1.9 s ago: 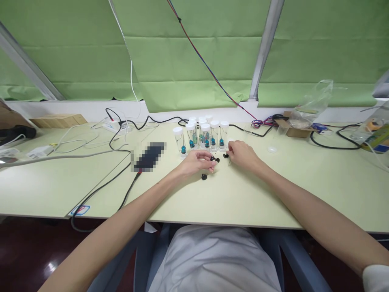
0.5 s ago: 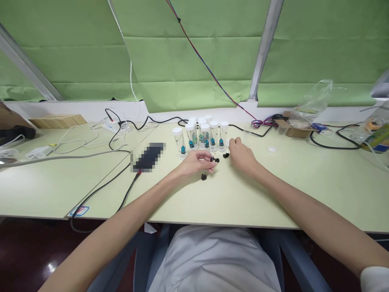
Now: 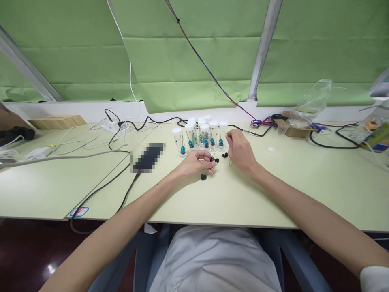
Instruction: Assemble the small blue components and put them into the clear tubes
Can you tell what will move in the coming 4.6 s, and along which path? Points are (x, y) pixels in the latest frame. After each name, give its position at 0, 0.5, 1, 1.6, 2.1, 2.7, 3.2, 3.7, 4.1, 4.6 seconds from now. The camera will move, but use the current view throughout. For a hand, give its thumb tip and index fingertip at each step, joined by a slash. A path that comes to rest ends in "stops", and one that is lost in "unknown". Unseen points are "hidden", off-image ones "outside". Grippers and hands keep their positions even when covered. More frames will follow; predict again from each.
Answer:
short thin wire: hidden (239, 125) (218, 148) (217, 149) (216, 151) (215, 154) stops
right hand: (230, 138)/(224, 139) (245, 128)/(234, 127) (226, 143)/(218, 143) (221, 145)/(217, 148) (219, 145)/(216, 146) (217, 147)/(214, 151) stops

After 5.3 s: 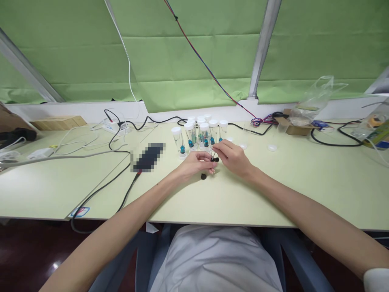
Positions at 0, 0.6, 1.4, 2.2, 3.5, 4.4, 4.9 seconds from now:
small black component: (213, 159) (212, 159) (209, 156) (207, 154) (205, 152) stops
left hand: (220, 164)/(213, 160) (220, 164)/(212, 160) (218, 160)/(209, 158) (216, 159)/(209, 156) (213, 156)/(206, 154) stops

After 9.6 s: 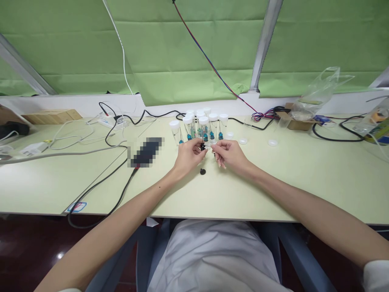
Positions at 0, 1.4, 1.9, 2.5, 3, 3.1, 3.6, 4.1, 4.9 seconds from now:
left hand: (207, 150)/(206, 146) (211, 153)/(207, 151) (211, 153)/(208, 150) (210, 154)/(209, 150) (215, 152)/(210, 150) (215, 153)/(209, 150) (213, 154)/(209, 153) (211, 157)/(211, 154) (209, 156)/(211, 153)
right hand: (208, 145)/(215, 153) (212, 141)/(214, 151) (215, 138)/(214, 144) (213, 141)/(211, 144) (211, 145)/(211, 146) (211, 146)/(211, 147) (208, 149)/(214, 151) (212, 140)/(213, 152) (212, 143)/(210, 151)

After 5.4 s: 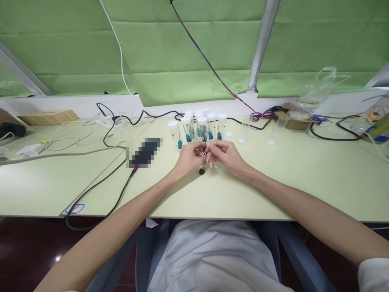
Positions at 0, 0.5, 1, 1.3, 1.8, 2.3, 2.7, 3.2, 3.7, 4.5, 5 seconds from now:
right hand: (209, 145)/(207, 154) (208, 147)/(208, 154) (209, 146)/(208, 149) (208, 147)/(208, 151) (208, 148)/(208, 151) (208, 151)/(208, 150) (205, 155)/(209, 153) (203, 152)/(210, 155) (204, 147)/(211, 159) (206, 149)/(206, 156) (204, 152)/(205, 157)

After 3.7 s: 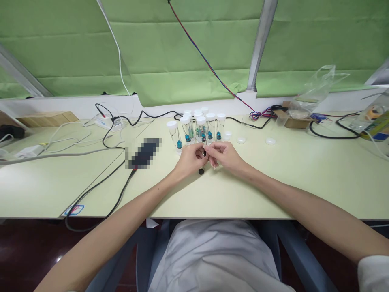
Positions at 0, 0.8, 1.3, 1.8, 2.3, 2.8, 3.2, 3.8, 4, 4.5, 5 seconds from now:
right hand: (204, 146)/(211, 158) (206, 149)/(205, 156) (203, 152)/(204, 157) (201, 156)/(204, 157) (201, 154)/(208, 159) (208, 143)/(208, 152) (208, 146)/(205, 149) (203, 151)/(210, 154) (205, 146)/(210, 156) (208, 144)/(206, 149) (206, 150)/(202, 152)

